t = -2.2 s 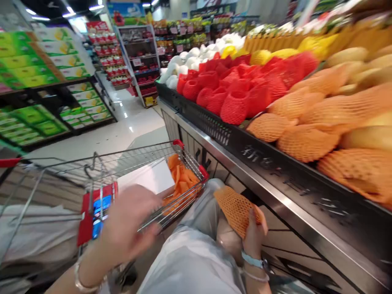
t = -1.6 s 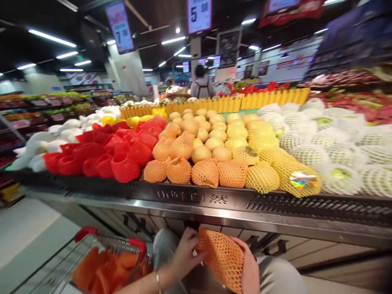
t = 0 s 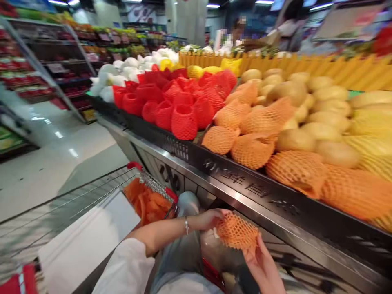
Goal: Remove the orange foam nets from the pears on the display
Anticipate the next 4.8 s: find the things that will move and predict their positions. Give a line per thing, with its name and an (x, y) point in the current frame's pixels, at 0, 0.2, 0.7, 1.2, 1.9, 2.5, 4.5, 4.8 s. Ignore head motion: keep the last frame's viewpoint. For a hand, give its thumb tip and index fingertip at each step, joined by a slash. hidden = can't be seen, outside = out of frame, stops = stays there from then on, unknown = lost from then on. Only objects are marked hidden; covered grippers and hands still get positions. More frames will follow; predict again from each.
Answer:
orange foam net: (238, 233) (241, 233) (238, 219) (233, 211) (246, 229) (238, 235) (230, 213) (227, 204)
round golden pear: (287, 94) (287, 94) (287, 94) (287, 94) (287, 94) (287, 94) (299, 84) outside
left hand: (226, 221)/(230, 219) (229, 218)/(232, 216) (224, 205)/(228, 201) (224, 199)/(226, 197) (235, 222)/(238, 224) (231, 242)/(227, 244) (216, 216)/(228, 212) (221, 209)/(225, 194)

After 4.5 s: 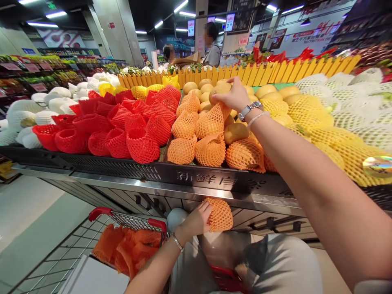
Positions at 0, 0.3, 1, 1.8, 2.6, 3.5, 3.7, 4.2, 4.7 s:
orange foam net: (218, 215) (212, 207) (222, 222) (222, 222) (208, 213) (225, 223) (227, 224) (230, 228) (235, 229)
round golden pear: (222, 93) (297, 86) (247, 217) (236, 219) (211, 210) (222, 221) (225, 224) (226, 228) (225, 228)
left hand: (208, 224)/(216, 214) (209, 216)/(208, 198) (219, 236)/(223, 221) (224, 240)/(224, 212) (213, 215)/(203, 200) (226, 227)/(212, 205) (230, 230)/(215, 206) (234, 235)/(220, 207) (229, 236)/(218, 208)
right hand: (212, 95)/(228, 84) (317, 79)/(300, 68) (262, 219)/(254, 206) (245, 218)/(238, 204) (217, 235)/(222, 222) (248, 217)/(245, 208) (246, 227)/(239, 209) (245, 214)/(237, 212) (273, 230)/(278, 229)

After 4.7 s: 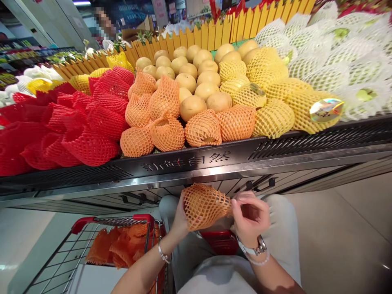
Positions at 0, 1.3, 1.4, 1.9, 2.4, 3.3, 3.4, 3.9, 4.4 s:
orange foam net: (204, 207) (201, 197) (200, 196) (201, 198) (201, 194) (219, 191) (223, 189) (224, 191) (216, 195)
round golden pear: (200, 207) (195, 200) (195, 199) (198, 199) (198, 195) (219, 193) (222, 190) (221, 192) (216, 197)
left hand: (201, 214)/(192, 190) (188, 196)/(192, 193) (186, 197)/(190, 194) (194, 200)/(195, 192) (196, 201)/(190, 187) (176, 207)/(175, 184) (187, 202)/(193, 178) (202, 187)/(207, 179) (199, 192)/(211, 187)
right hand: (235, 199)/(237, 197) (240, 177)/(234, 176) (239, 178)/(226, 173) (220, 195)/(212, 184) (220, 189)/(216, 181) (239, 198)/(222, 180) (241, 200)/(223, 181) (236, 211)/(232, 178) (210, 222)/(229, 181)

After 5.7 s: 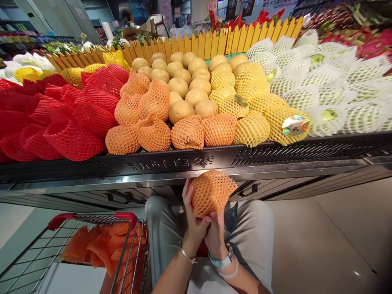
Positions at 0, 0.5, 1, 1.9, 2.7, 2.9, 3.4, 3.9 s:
orange foam net: (211, 193) (177, 196) (189, 200) (168, 191) (210, 177) (206, 180) (177, 186) (184, 189)
round golden pear: (209, 194) (177, 196) (188, 201) (168, 190) (209, 178) (205, 181) (175, 187) (184, 189)
left hand: (208, 219)/(191, 193) (166, 196)/(172, 188) unknown
right hand: (215, 214)/(218, 192) (190, 217)/(208, 182) (186, 220)/(202, 187) (186, 222)/(199, 181) (234, 176)/(212, 167) (227, 176)/(202, 169) (193, 200)/(206, 164) (185, 194)/(188, 158)

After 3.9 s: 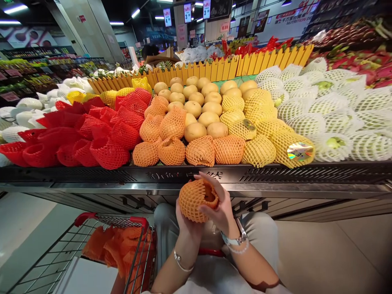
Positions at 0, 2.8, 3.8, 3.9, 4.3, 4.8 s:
orange foam net: (197, 200) (163, 91) (141, 84) (147, 85) (150, 85) (171, 100)
round golden pear: (197, 200) (163, 93) (142, 87) (148, 87) (151, 89) (171, 101)
left hand: (183, 192)/(191, 184) (165, 87)/(165, 89) (153, 85)/(137, 77) (159, 86)/(142, 77) (164, 92)/(145, 78) (177, 116)/(168, 95)
right hand: (200, 206)/(202, 175) (182, 123)/(182, 126) unknown

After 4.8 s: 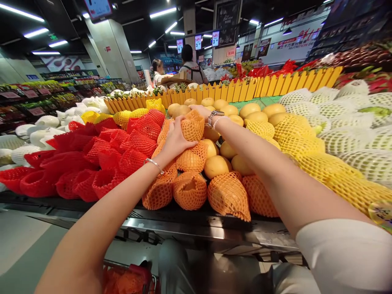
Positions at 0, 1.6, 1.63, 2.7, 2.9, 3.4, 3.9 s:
orange foam net: (192, 127) (190, 139) stops
round golden pear: (192, 128) (189, 140) stops
round golden pear: hidden (234, 159) (234, 159) (236, 150) stops
orange foam net: hidden outside outside (220, 251) (221, 256) (214, 272) (208, 270)
left hand: (197, 144)/(187, 119) outside outside (193, 260)/(189, 253) (204, 253)/(198, 246) (222, 271)/(221, 254) (206, 254)/(204, 246)
right hand: (181, 114)/(191, 114) (229, 178)/(233, 140) (227, 177)/(231, 141) (237, 255)/(227, 239) (238, 269)/(231, 261) (224, 273)/(215, 261) (223, 269)/(219, 252)

